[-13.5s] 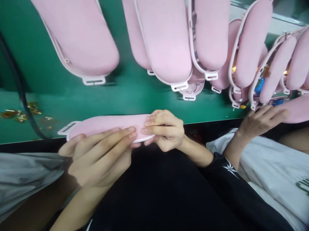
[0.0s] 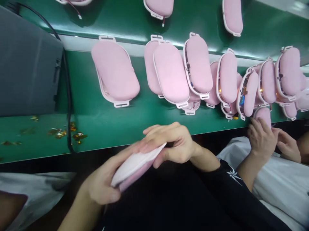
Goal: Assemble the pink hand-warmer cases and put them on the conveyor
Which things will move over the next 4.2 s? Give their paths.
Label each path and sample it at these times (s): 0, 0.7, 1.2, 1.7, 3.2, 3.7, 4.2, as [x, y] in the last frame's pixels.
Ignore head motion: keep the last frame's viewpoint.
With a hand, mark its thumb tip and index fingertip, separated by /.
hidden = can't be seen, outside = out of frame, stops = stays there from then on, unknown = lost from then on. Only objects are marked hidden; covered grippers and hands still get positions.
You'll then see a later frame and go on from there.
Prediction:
pink hand-warmer case: [138, 166] [140, 134] [139, 134] [144, 148] [154, 129] [139, 129] [128, 134]
right hand: [146, 180]/[140, 157] [156, 141]/[156, 113] [154, 133]/[147, 122] [150, 169]/[139, 137] [162, 140]/[168, 114] [160, 139]/[159, 117] [152, 137]/[148, 126]

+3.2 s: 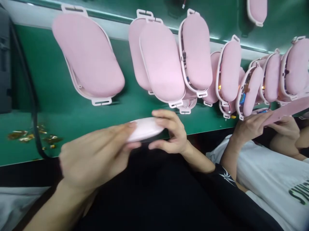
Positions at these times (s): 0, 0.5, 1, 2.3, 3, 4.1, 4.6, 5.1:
pink hand-warmer case: [142, 130] [121, 133] [111, 137] [124, 134] [110, 124] outside [258, 18] [258, 18]
left hand: [132, 137]/[133, 123] [146, 150]/[138, 135] [114, 146]/[110, 128] [114, 144]/[117, 136] [62, 130]/[88, 116] unknown
right hand: [149, 147]/[155, 117] [146, 148]/[142, 124] [138, 143]/[133, 129] [121, 143]/[121, 133] [142, 142]/[137, 105] unknown

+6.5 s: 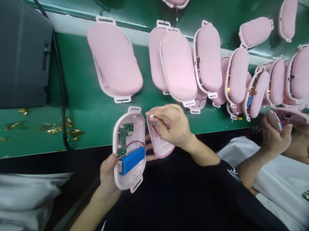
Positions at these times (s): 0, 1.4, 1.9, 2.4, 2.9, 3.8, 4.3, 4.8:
pink hand-warmer case: [131, 150] [134, 150] [141, 148] [136, 150] [131, 149] [129, 148] [129, 149] [127, 154]
left hand: [116, 150]/[141, 134] [122, 150]/[136, 134] [139, 159]/[148, 141] [127, 152]/[145, 141] [120, 143]/[142, 131] [116, 142]/[140, 130] [112, 145]/[133, 137] [112, 137]/[146, 138]
right hand: [151, 117]/[144, 116] [136, 133]/[138, 131] [139, 128]/[140, 126] [143, 141]/[145, 117] [167, 133]/[161, 138] [138, 134]/[132, 130] [136, 130]/[135, 131] [143, 126]/[139, 130]

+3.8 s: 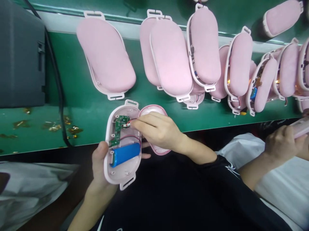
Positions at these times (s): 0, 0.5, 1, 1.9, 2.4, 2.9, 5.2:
pink hand-warmer case: [124, 145] [122, 145] [117, 151] [119, 149] [132, 134] [139, 145] [130, 148]
left hand: [105, 139]/[134, 126] [102, 141]/[127, 134] [101, 133]/[138, 134] [92, 142]/[142, 144] [140, 166]/[126, 127] [153, 170]/[144, 134] unknown
right hand: [133, 130]/[127, 127] [128, 126]/[129, 128] [136, 123]/[132, 127] [149, 138]/[152, 108] [138, 142]/[144, 109] [131, 164]/[129, 112] [154, 160]/[144, 110]

